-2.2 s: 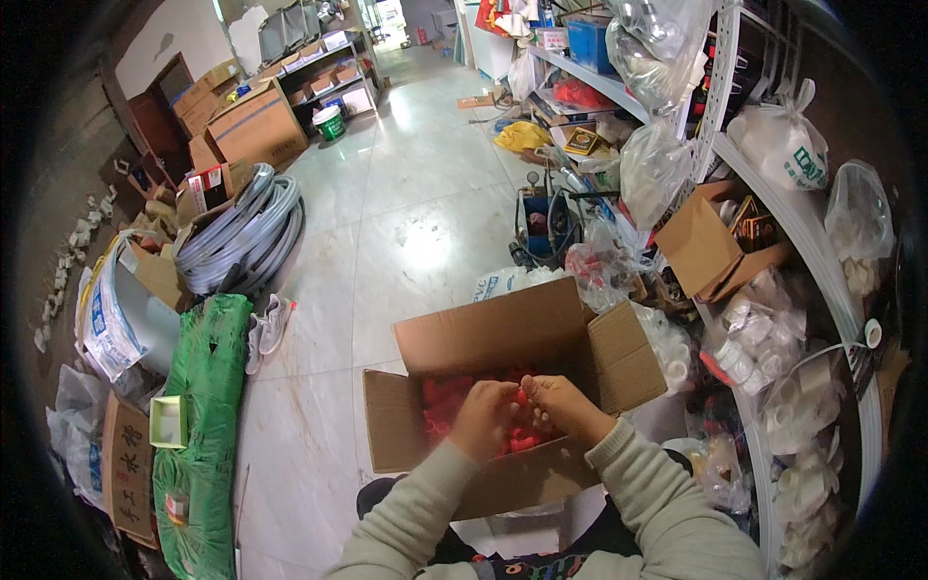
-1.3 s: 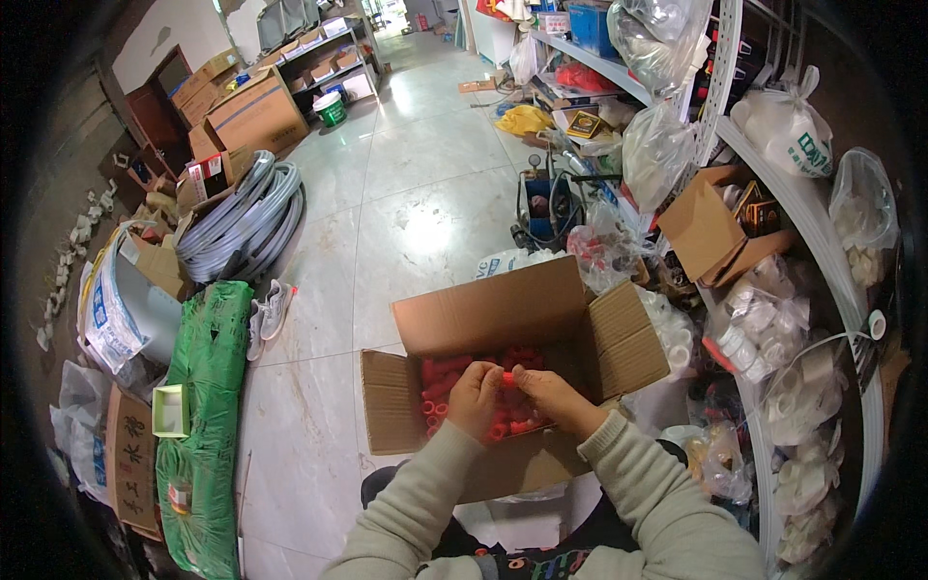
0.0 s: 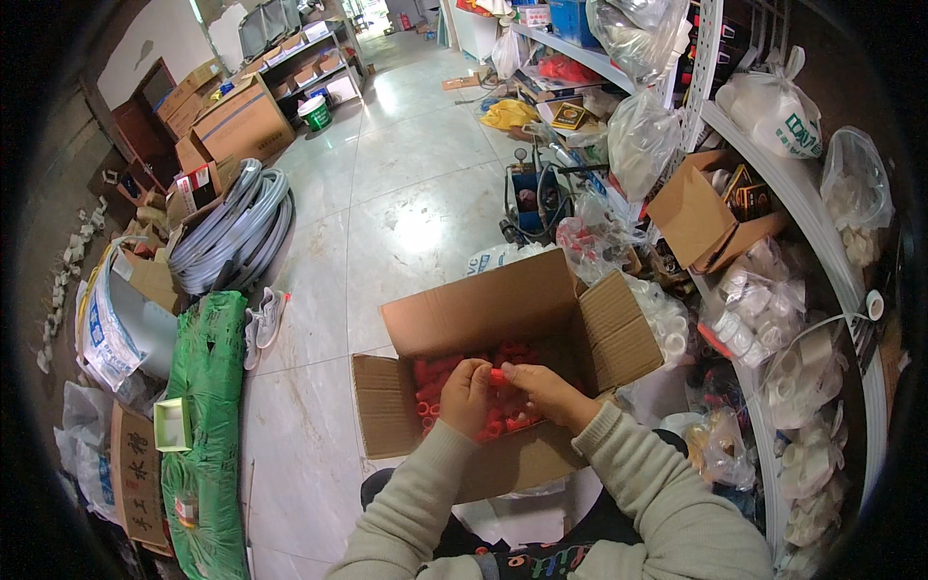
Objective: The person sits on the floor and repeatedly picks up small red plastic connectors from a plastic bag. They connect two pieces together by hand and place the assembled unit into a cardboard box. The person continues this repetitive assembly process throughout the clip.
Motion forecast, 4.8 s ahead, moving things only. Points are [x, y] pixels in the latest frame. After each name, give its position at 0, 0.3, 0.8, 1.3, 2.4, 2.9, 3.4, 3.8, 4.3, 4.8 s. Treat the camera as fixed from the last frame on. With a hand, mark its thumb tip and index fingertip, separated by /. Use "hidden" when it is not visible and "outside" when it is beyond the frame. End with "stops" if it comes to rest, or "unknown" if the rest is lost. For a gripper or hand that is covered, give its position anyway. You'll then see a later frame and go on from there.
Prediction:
red plastic connector: [497, 377] [497, 376] [502, 372] [497, 373] [480, 387] hidden hidden hidden hidden hidden
red plastic connector: hidden hidden hidden hidden hidden hidden [515, 363] [502, 374] [486, 363] [484, 362]
left hand: [486, 367]/[488, 369] [487, 368]/[489, 369] [487, 367]/[488, 367] [485, 368]/[487, 368] [468, 357]/[478, 368] [507, 398]/[496, 396] [498, 388]/[505, 368] [510, 390]/[498, 372] [495, 372]/[487, 356] [491, 368]/[483, 354]
right hand: [501, 377]/[501, 379] [499, 380]/[501, 377] [504, 370]/[502, 374] [500, 375]/[499, 376] [527, 375]/[537, 359] [520, 426]/[514, 411] [512, 375]/[509, 361] [508, 384]/[496, 380] [502, 364]/[492, 362] [512, 346]/[499, 354]

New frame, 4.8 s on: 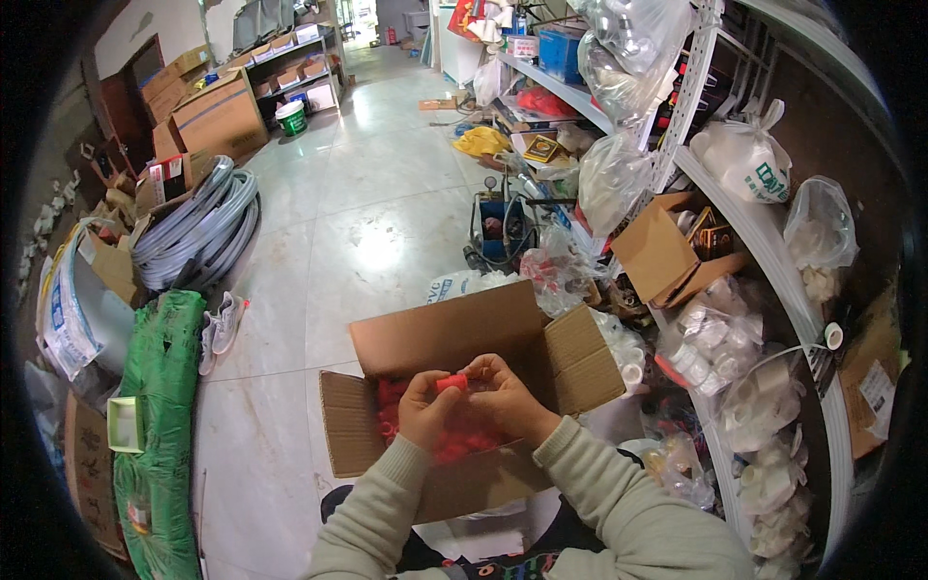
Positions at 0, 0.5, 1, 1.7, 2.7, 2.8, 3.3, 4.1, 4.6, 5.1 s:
left hand: [458, 391]/[450, 377] [460, 393]/[453, 378] [460, 393]/[454, 378] [461, 390]/[454, 375] [450, 433]/[435, 416] [446, 437]/[432, 421] [469, 418]/[464, 400] [459, 400]/[453, 387] stops
right hand: [479, 371]/[466, 378] [472, 381]/[463, 381] [474, 390]/[472, 369] [473, 388]/[465, 382] [473, 380]/[477, 370] [471, 382]/[476, 371] [461, 402]/[472, 405] [469, 386]/[464, 379] [471, 397]/[470, 388] [471, 380]/[465, 378]

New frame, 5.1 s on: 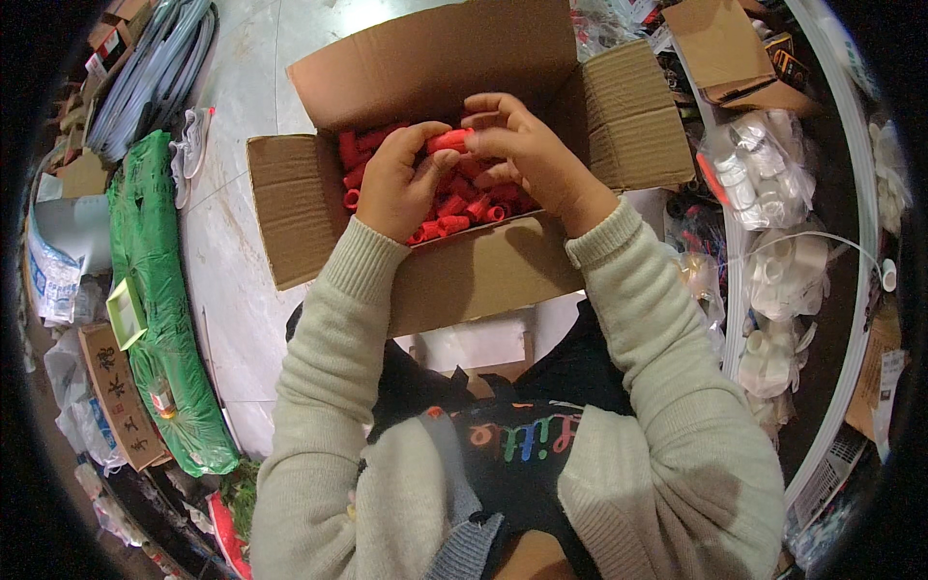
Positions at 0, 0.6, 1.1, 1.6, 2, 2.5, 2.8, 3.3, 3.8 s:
red plastic connector: hidden hidden hidden hidden hidden [462, 171] [457, 152] [457, 143] [466, 162]
left hand: [452, 154]/[443, 131] [452, 155]/[445, 130] [451, 155]/[444, 130] [450, 155]/[444, 129] [453, 196]/[441, 175] [466, 184]/[447, 168] [466, 162]/[459, 143] [451, 147]/[461, 147] [446, 151]/[450, 149]
right hand: [470, 122]/[462, 121] [471, 127]/[463, 130] [465, 134]/[467, 137] [470, 127]/[467, 131] [471, 143]/[478, 110] [460, 150]/[472, 149] [472, 135]/[470, 143] [470, 145]/[468, 144] [483, 118]/[470, 142]

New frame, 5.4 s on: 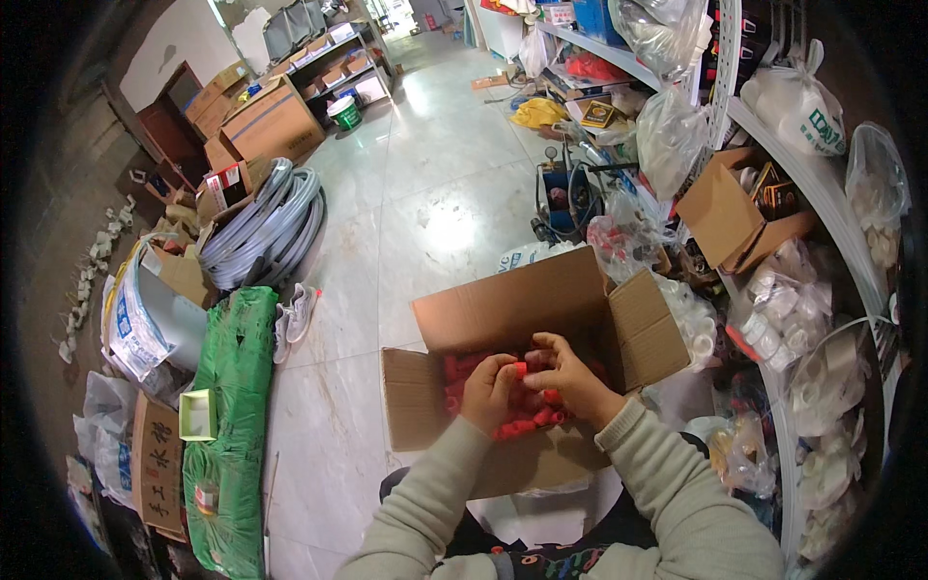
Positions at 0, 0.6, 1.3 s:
left hand: [511, 368]/[514, 363] [528, 413]/[520, 404] [512, 370]/[524, 367]

